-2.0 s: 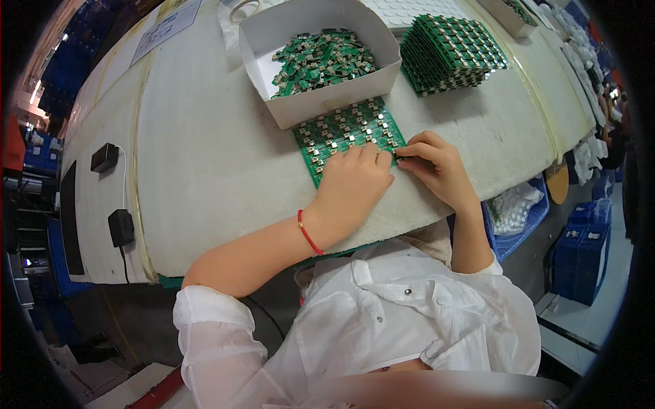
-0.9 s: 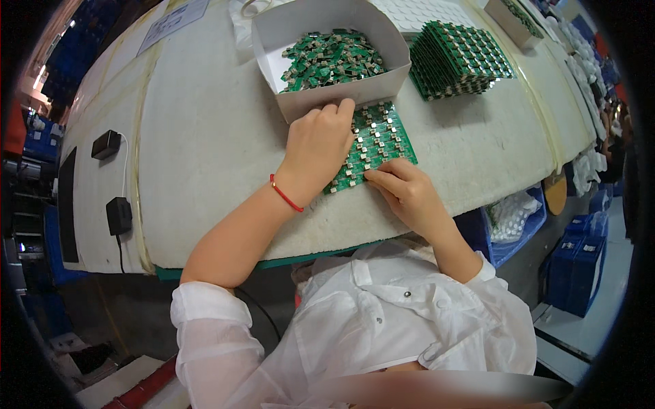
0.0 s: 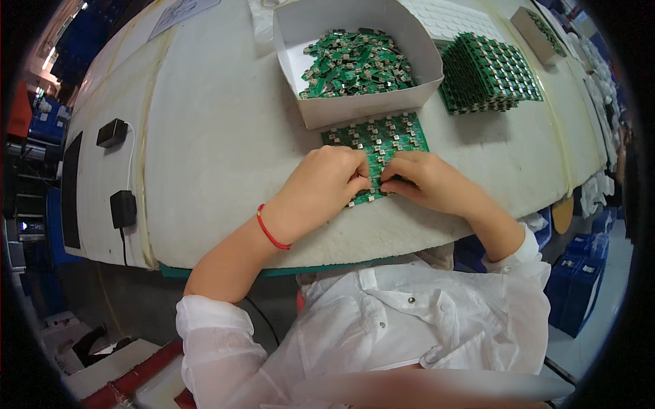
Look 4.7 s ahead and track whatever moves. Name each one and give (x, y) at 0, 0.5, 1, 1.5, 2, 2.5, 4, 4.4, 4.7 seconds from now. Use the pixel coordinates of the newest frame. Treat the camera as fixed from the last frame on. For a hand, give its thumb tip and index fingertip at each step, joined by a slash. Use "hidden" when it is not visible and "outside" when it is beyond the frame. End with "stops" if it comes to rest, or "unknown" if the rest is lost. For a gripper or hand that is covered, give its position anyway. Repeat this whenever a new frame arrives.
left hand: (368, 185)/(362, 178) (372, 189)/(366, 186) (368, 172)/(364, 165) (369, 172)/(365, 164) (369, 170)/(364, 162) (367, 164)/(362, 159) (365, 152)/(362, 144) (396, 194)/(401, 179) (400, 198)/(408, 178)
right hand: (388, 191)/(389, 181) (398, 153)/(399, 159) (389, 178)/(388, 171) (402, 148)/(402, 150) (382, 208)/(386, 198) (369, 214)/(369, 201) (391, 152)/(389, 167) (387, 136)/(375, 172) (388, 139)/(379, 171)

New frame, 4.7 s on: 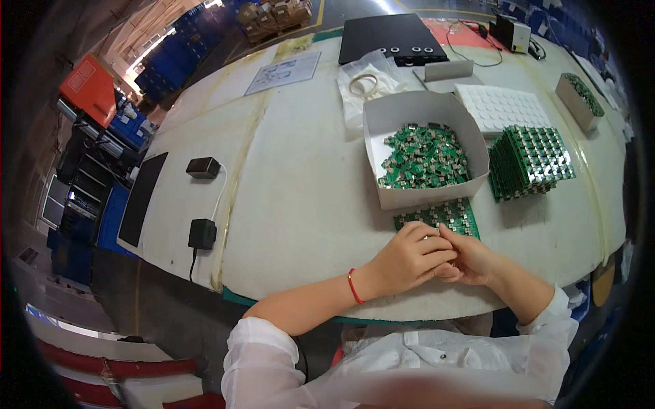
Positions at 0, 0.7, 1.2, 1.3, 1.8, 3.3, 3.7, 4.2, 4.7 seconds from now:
green circuit board panel: (440, 226) (440, 226) (440, 226) (440, 226) (440, 226) (399, 251) (402, 248) (327, 219) (326, 223)
green circuit board panel: (540, 154) (540, 154) (540, 154) (540, 154) (540, 154) (540, 154) (530, 148) (547, 141) (435, 238)
left hand: (445, 271)/(454, 255) (432, 263)/(444, 251) (432, 264)/(444, 252) (432, 264)/(444, 252) (431, 262)/(439, 252) (380, 232)/(380, 214) (421, 284)/(435, 250) (346, 247)/(358, 226) (413, 245)/(417, 224)
right hand: (443, 223)/(432, 249) (608, 272)/(593, 279) (588, 281)/(591, 283) (603, 272)/(606, 271) (465, 216)/(457, 207) (440, 223)/(437, 210) (562, 142)/(569, 143) (577, 142)/(575, 134) (458, 218)/(452, 196)

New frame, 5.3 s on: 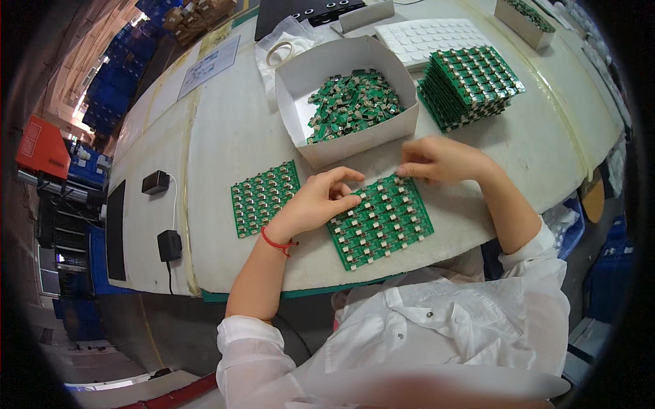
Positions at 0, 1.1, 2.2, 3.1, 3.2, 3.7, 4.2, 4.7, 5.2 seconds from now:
left hand: (360, 202)/(363, 181) (359, 197)/(353, 193) (328, 196)/(321, 191) (347, 197)/(342, 191) (347, 196)/(342, 190) (344, 194)/(340, 192) (367, 187)/(364, 177) (351, 200)/(341, 197) (352, 208)/(344, 205)
right hand: (401, 179)/(415, 175) (378, 196)/(374, 190) (371, 173)/(380, 195) (365, 196)/(364, 187) (366, 196)/(363, 187) (366, 194)/(369, 188) (374, 144)/(366, 179) (368, 205)/(369, 196) (370, 209)/(375, 199)

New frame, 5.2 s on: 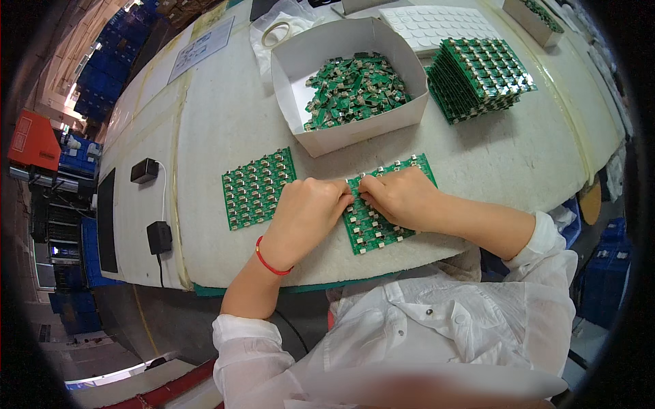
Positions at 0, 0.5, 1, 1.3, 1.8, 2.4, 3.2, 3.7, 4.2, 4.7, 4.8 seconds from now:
left hand: (350, 200)/(341, 197) (347, 192)/(339, 190) (372, 191)/(372, 181) (351, 183)/(348, 178) (350, 212)/(342, 206) (348, 211)/(340, 206) (374, 196)/(370, 187) (356, 218)/(343, 209) (352, 221)/(345, 216) (355, 200)/(348, 195) (360, 191)/(353, 186)
right hand: (369, 201)/(375, 191) (370, 197)/(373, 187) (375, 141)/(366, 182) (368, 174)/(373, 184) (370, 212)/(373, 202) (375, 213)/(377, 203) (373, 169)/(371, 193) (370, 213)/(372, 207) (376, 221)/(378, 209) (374, 193)/(378, 186) (380, 174)/(378, 180)

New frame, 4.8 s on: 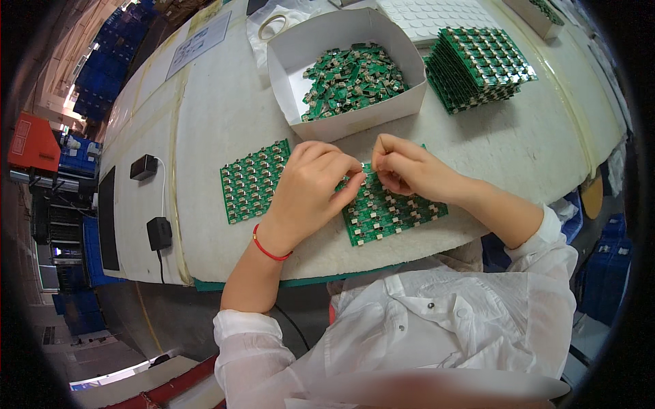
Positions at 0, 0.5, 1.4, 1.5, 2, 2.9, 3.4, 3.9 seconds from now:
left hand: (361, 181)/(353, 176) (364, 192)/(353, 184) (352, 222)/(346, 217) (350, 224)/(345, 219) (377, 199)/(362, 189) (354, 231)/(347, 226) (356, 202)/(355, 196) (377, 227)/(377, 175)
right hand: (381, 164)/(378, 170) (366, 177)/(375, 186) (375, 221)/(379, 209) (374, 218)/(380, 206) (370, 163)/(372, 194) (378, 233)/(382, 222) (380, 188)/(380, 198) (385, 133)/(416, 162)

